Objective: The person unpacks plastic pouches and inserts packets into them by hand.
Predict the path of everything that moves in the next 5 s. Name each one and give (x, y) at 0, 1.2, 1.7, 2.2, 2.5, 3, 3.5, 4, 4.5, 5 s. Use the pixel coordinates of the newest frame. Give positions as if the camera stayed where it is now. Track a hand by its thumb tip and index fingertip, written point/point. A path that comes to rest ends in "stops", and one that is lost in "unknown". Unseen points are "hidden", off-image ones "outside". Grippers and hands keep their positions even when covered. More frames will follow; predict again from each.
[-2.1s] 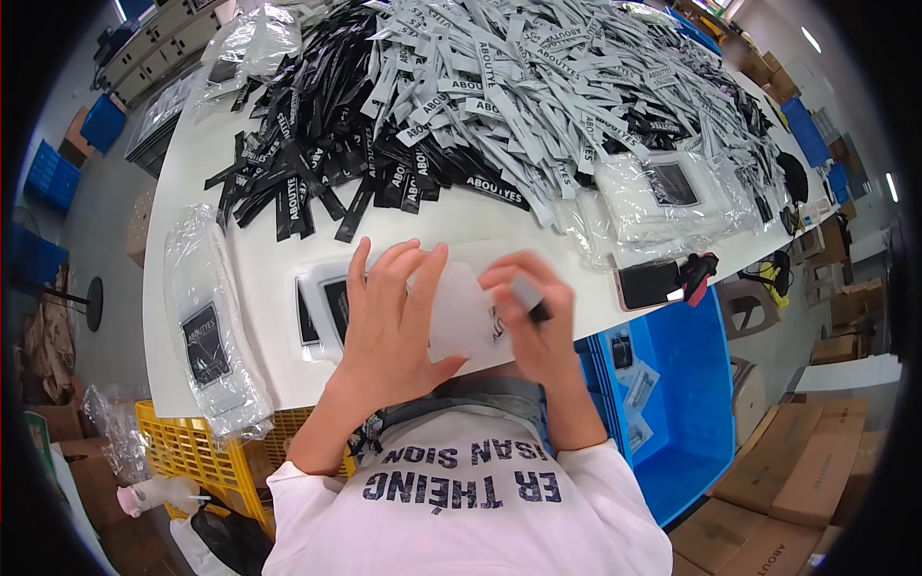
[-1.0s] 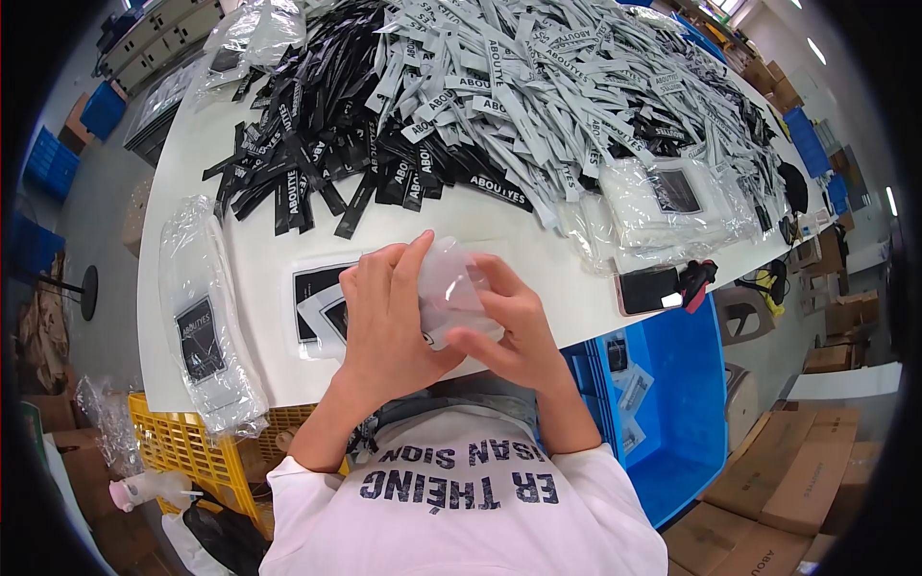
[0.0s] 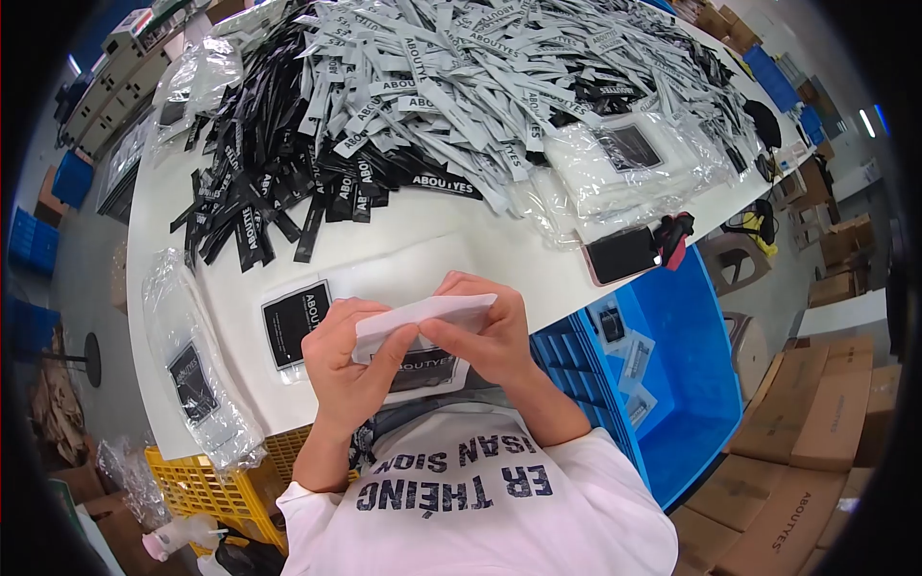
frosted pouch with black label: (346, 295) (346, 295) (346, 295) (346, 295) (346, 295) (387, 300) (360, 297) (321, 329) (355, 327) (355, 329)
pair of black and white packets: hidden hidden (436, 170) (519, 227) (525, 244) (537, 281) (421, 337) (428, 323) (479, 297) (447, 309)
left hand: (408, 329)/(401, 316) (376, 330)/(388, 321) (362, 317)/(371, 309) (382, 292)/(363, 269) (396, 288)/(362, 270) (372, 289)/(360, 297) (401, 314)/(385, 330) (393, 337)/(384, 347) (417, 367)/(372, 272) (419, 359)/(377, 272)
right hand: (425, 327)/(426, 319) (435, 183)/(427, 153) (449, 194)/(451, 172) (503, 199)/(507, 206) (508, 216)/(522, 204) (527, 248)/(529, 278) (399, 342)/(403, 303) (411, 319)/(410, 297) (466, 273)/(461, 277) (428, 317)/(452, 268)

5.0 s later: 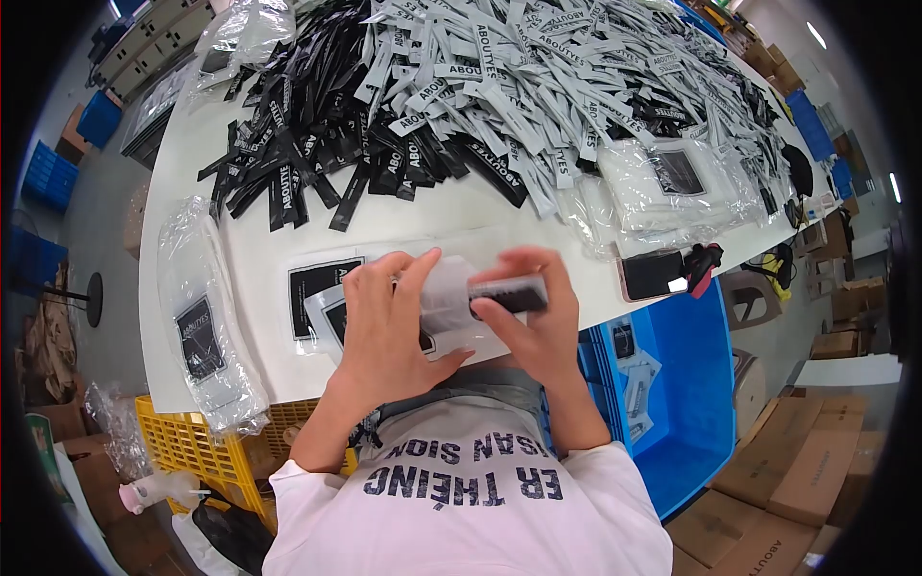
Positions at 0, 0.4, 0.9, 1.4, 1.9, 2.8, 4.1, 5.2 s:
frosted pouch with black label: (411, 308) (415, 302) (418, 303) (442, 334) (454, 329) hidden hidden hidden
pair of black and white packets: (497, 301) (461, 297) hidden hidden hidden hidden hidden hidden
pair of black and white packets: hidden hidden hidden hidden hidden hidden (437, 324) (568, 240)
left hand: (454, 348)/(434, 252) (459, 335)/(424, 241) (461, 332)/(425, 241) (424, 303)/(422, 293) (446, 318)/(442, 301) (452, 295)/(467, 275) (408, 286)/(403, 291) (433, 292)/(389, 247)
right hand: (476, 307)/(509, 260) (457, 310)/(463, 288) (457, 332)/(450, 307) (472, 310)/(470, 303) (465, 321)/(464, 311) (676, 279)/(665, 286) (475, 342)/(462, 342) (549, 222)/(555, 241)

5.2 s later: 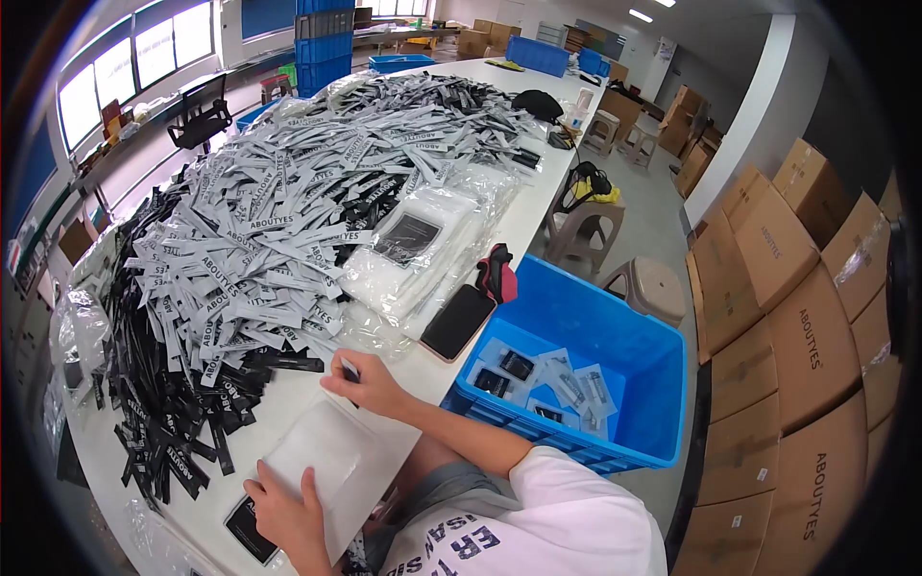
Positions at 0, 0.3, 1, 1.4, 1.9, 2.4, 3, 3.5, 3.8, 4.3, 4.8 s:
frosted pouch with black label: (310, 468) (310, 468) (289, 487) (264, 501) (282, 479) (312, 480) (314, 483) (312, 484) (312, 487) (320, 481) (345, 490)
pair of black and white packets: (350, 374) (371, 400) (319, 481) (307, 488) (314, 458) (335, 437) (326, 470) (318, 463) (303, 450) hidden hidden
left hand: (304, 475)/(257, 466) (300, 474)/(260, 468) (272, 490)/(281, 505) (293, 493)/(291, 510) (302, 501)/(297, 517) (328, 504)/(250, 456) (329, 505)/(245, 458) (320, 503)/(240, 462) (324, 502)/(251, 462) (282, 493)/(254, 474) (282, 495)/(273, 485)
right hand: (326, 376)/(344, 382) (340, 394)/(364, 405) (310, 501)/(307, 473) (309, 508)/(287, 483) (301, 468)/(303, 454) (323, 423)/(322, 420) (320, 470)/(318, 450) (316, 467)/(311, 448) (297, 451)/(303, 419) (313, 485)/(289, 470) (308, 473)/(307, 470)

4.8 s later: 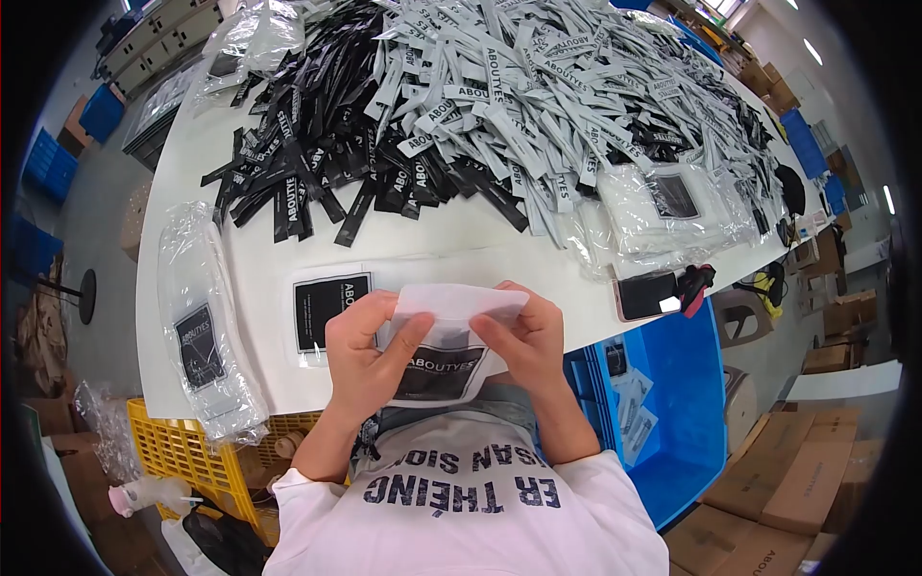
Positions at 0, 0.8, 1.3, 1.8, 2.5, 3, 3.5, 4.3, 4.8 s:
frosted pouch with black label: (442, 346) (552, 356) hidden hidden hidden hidden hidden hidden hidden
frosted pouch with black label: (360, 292) (360, 292) (360, 292) (360, 292) (360, 292) (360, 292) (360, 292) (360, 292) (427, 296)
pair of black and white packets: hidden hidden hidden (522, 206) (556, 212) (584, 200) (539, 195) (559, 282) (584, 298)
left hand: (428, 321)/(425, 305) (524, 358)/(533, 348) (512, 350)/(520, 337) (468, 349)/(478, 341) (451, 332)/(462, 325) (444, 324)/(454, 313) (447, 318)/(457, 308) (437, 303)/(393, 261) (404, 293)/(392, 296)
right hand: (473, 321)/(473, 316) (589, 327)/(579, 340) (609, 266)/(609, 266) (526, 225)/(539, 214) (538, 224)/(535, 218) (561, 195)/(567, 185) (531, 186)/(547, 129) (565, 249)/(561, 275) (567, 275)/(564, 307)

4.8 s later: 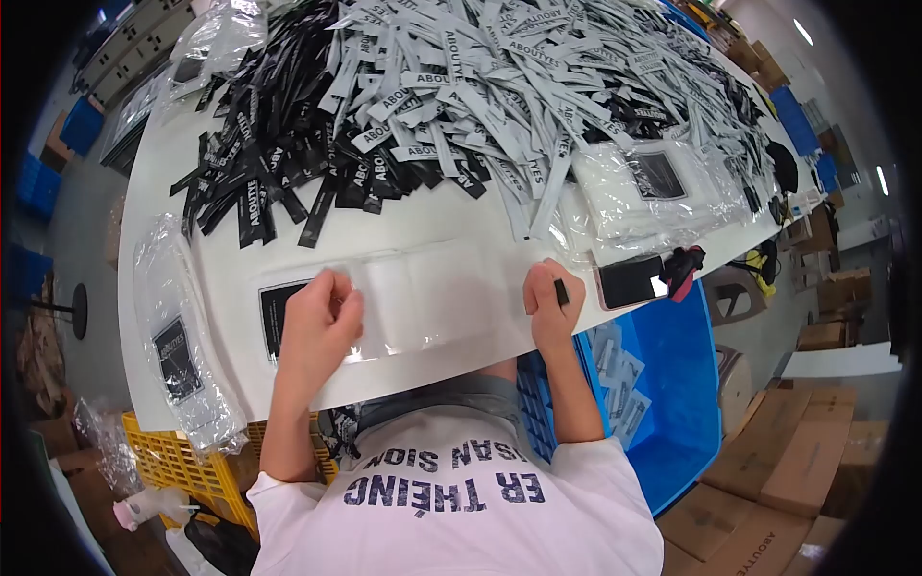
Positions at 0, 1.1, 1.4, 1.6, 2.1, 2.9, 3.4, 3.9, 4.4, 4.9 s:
frosted pouch with black label: (377, 302) (341, 288) (366, 317) (373, 315) (363, 319) (376, 324) (403, 354) (408, 349) (429, 342) (459, 339)
pair of black and white packets: (558, 291) (450, 322) (482, 318) (512, 324) (446, 295) hidden hidden hidden hidden hidden
left hand: (361, 297)/(350, 299) (393, 346)/(372, 334) (407, 369)/(369, 270) (406, 360)/(365, 265) (411, 357)/(366, 271) (347, 317)/(344, 302) (372, 331)/(367, 322) (401, 346)/(393, 334) (407, 330)/(416, 320) (444, 333)/(450, 322)
right hand: (537, 267)/(536, 301) (426, 304)/(425, 292) (494, 292)/(480, 295) (541, 324)/(534, 308) (430, 310)/(482, 251) (416, 341)/(397, 318) (433, 327)/(434, 310) (433, 340)/(436, 330) (465, 324)/(460, 315) (486, 320)/(481, 308)

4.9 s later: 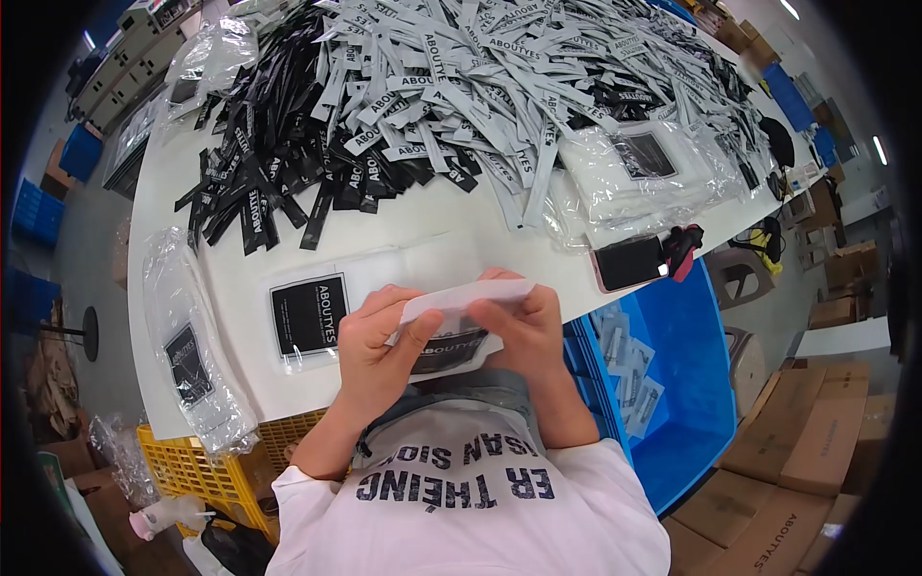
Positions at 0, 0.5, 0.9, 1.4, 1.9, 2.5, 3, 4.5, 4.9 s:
frosted pouch with black label: (367, 291) (367, 291) (367, 291) (367, 291) (367, 291) (367, 291) (367, 291) (369, 315) (365, 320)
pair of black and white packets: hidden hidden hidden (433, 145) (347, 166) (540, 215) (523, 272) (504, 296) (459, 315)
left hand: (435, 314)/(442, 305) (434, 309)/(444, 275) (413, 326)/(421, 303) (401, 317)/(410, 302) (375, 320)/(385, 306) (351, 293)/(346, 272) (392, 292)/(361, 263) (401, 356)/(361, 259) (409, 354)/(366, 264)
right hand: (478, 303)/(473, 292) (622, 254)/(626, 250) (441, 178)/(422, 141) (426, 153)/(422, 137) (360, 181)/(350, 175) (521, 183)/(529, 170) (540, 246)/(532, 273) (522, 273)/(503, 273) (443, 316)/(467, 273)

